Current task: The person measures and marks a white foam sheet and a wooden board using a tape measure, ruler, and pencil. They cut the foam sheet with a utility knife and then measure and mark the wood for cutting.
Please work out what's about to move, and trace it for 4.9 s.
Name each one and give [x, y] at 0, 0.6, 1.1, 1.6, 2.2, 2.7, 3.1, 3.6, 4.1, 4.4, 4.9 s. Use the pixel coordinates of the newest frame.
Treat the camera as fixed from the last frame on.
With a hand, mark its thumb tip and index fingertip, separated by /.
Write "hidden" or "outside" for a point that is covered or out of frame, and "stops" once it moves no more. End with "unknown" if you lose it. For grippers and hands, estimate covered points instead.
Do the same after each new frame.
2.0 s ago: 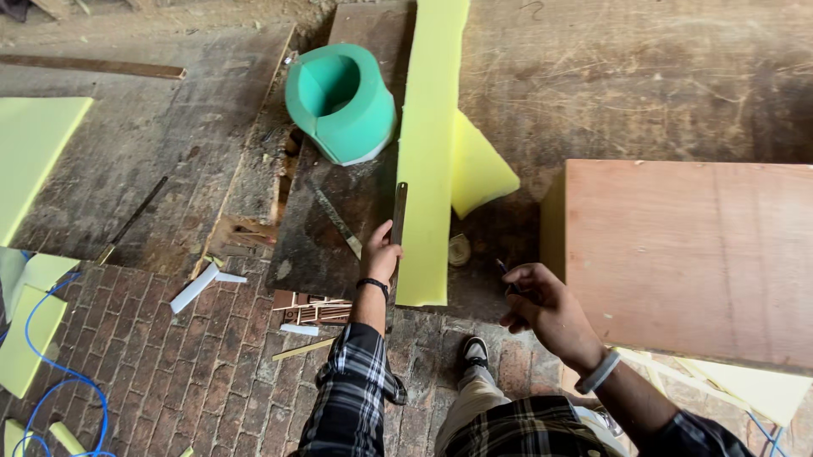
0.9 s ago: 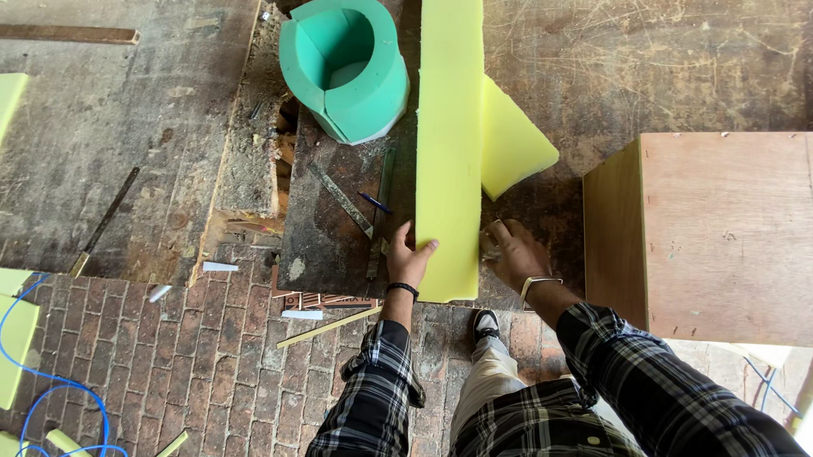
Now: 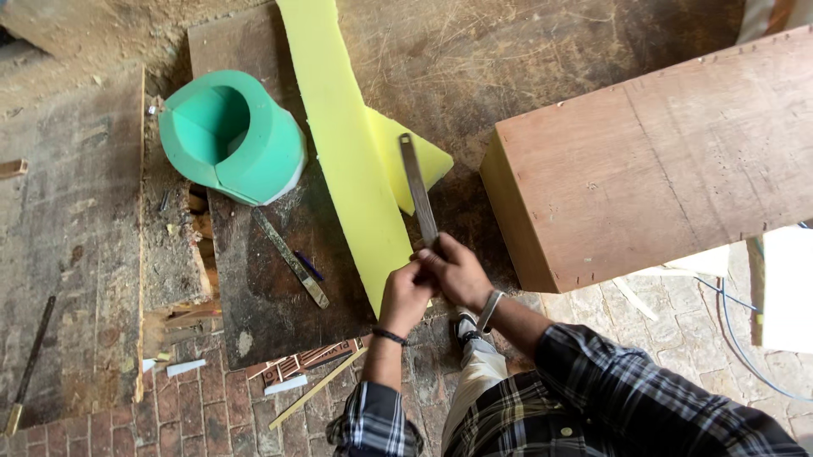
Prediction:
long steel hacksaw blade: [420, 207] [575, 205] [725, 143] [713, 132] [601, 27] [568, 68] [578, 63] outside outside outside [769, 6]
blue tape measure: [420, 264] [495, 236] [675, 213] [707, 198] [670, 310] [647, 293] [655, 294] [681, 224] [754, 167] [740, 159] [683, 125]
left hand: [432, 274]/[433, 267] [491, 246]/[497, 209] [712, 215]/[683, 183] [727, 201]/[697, 180] [663, 282]/[654, 292] [661, 271]/[646, 283] [660, 270]/[652, 281] [719, 207]/[710, 209] [805, 151]/[788, 155] [759, 132]/[742, 141] [687, 94]/[688, 106]
right hand: [421, 252]/[417, 245] [548, 236]/[537, 241] [695, 204]/[692, 199] [723, 194]/[706, 194] [598, 80]/[593, 73] [585, 97]/[582, 87] [600, 90]/[594, 84] outside outside outside [805, 24]/outside

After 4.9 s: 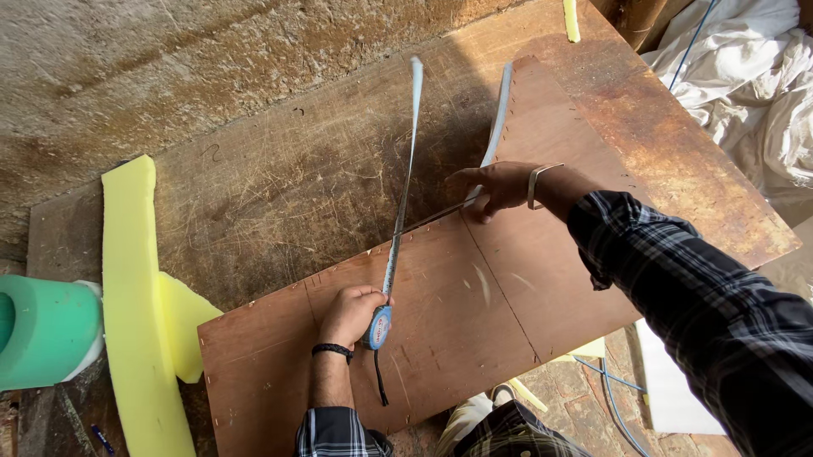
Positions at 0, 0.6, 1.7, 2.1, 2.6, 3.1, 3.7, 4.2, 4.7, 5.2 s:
long steel hacksaw blade: [451, 209] [515, 214] [685, 296] [685, 283] [669, 278] [672, 280] [668, 280] [684, 286] [714, 312] [689, 264]
blue tape measure: [379, 328] [442, 349] [604, 318] [639, 385] [648, 383] [651, 380] [653, 379] [539, 371] [402, 353] [472, 308]
left hand: [382, 296]/[390, 304] [445, 318]/[449, 326] [602, 291]/[594, 299] [629, 349]/[631, 353] [634, 344]/[639, 346] [637, 343]/[641, 346] [637, 344]/[643, 347] [552, 340]/[544, 338] [427, 335]/[416, 335] [479, 298]/[464, 303]
right hand: [488, 221]/[455, 183] [539, 224]/[532, 198] [675, 306]/[656, 299] [677, 305]/[664, 299] [671, 309]/[655, 306] [671, 308]/[656, 304] [671, 306]/[655, 304] [685, 312]/[667, 307] [708, 321]/[687, 314] [668, 278]/[655, 268]

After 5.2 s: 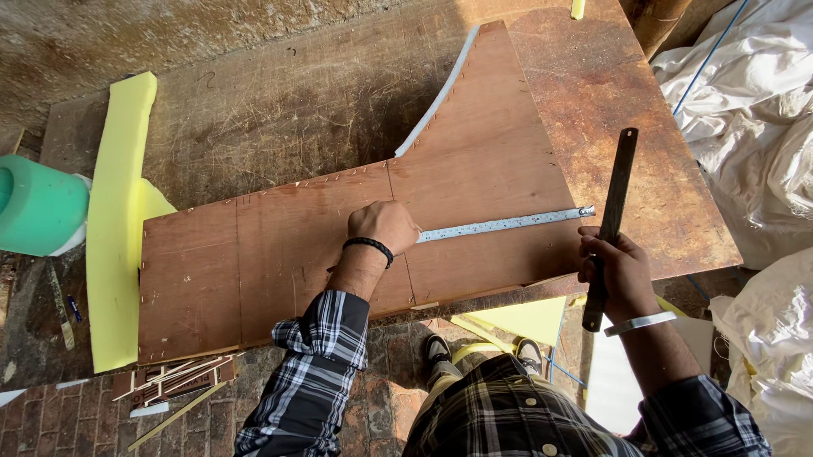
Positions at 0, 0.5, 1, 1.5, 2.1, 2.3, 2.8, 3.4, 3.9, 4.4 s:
long steel hacksaw blade: [610, 230] [577, 220] [583, 222] [628, 229] outside outside outside outside outside outside
blue tape measure: [404, 237] [378, 254] [385, 257] [391, 263] [526, 359] [592, 436] outside outside outside outside
left hand: [411, 229]/[399, 232] [390, 251]/[391, 253] [397, 255]/[396, 253] [397, 257]/[399, 257] [547, 367]/[540, 357] [611, 448]/[599, 434] outside outside outside outside
right hand: [587, 240]/[581, 231] [564, 233]/[565, 222] [569, 235]/[571, 224] [608, 249]/[606, 232] outside outside outside outside outside outside

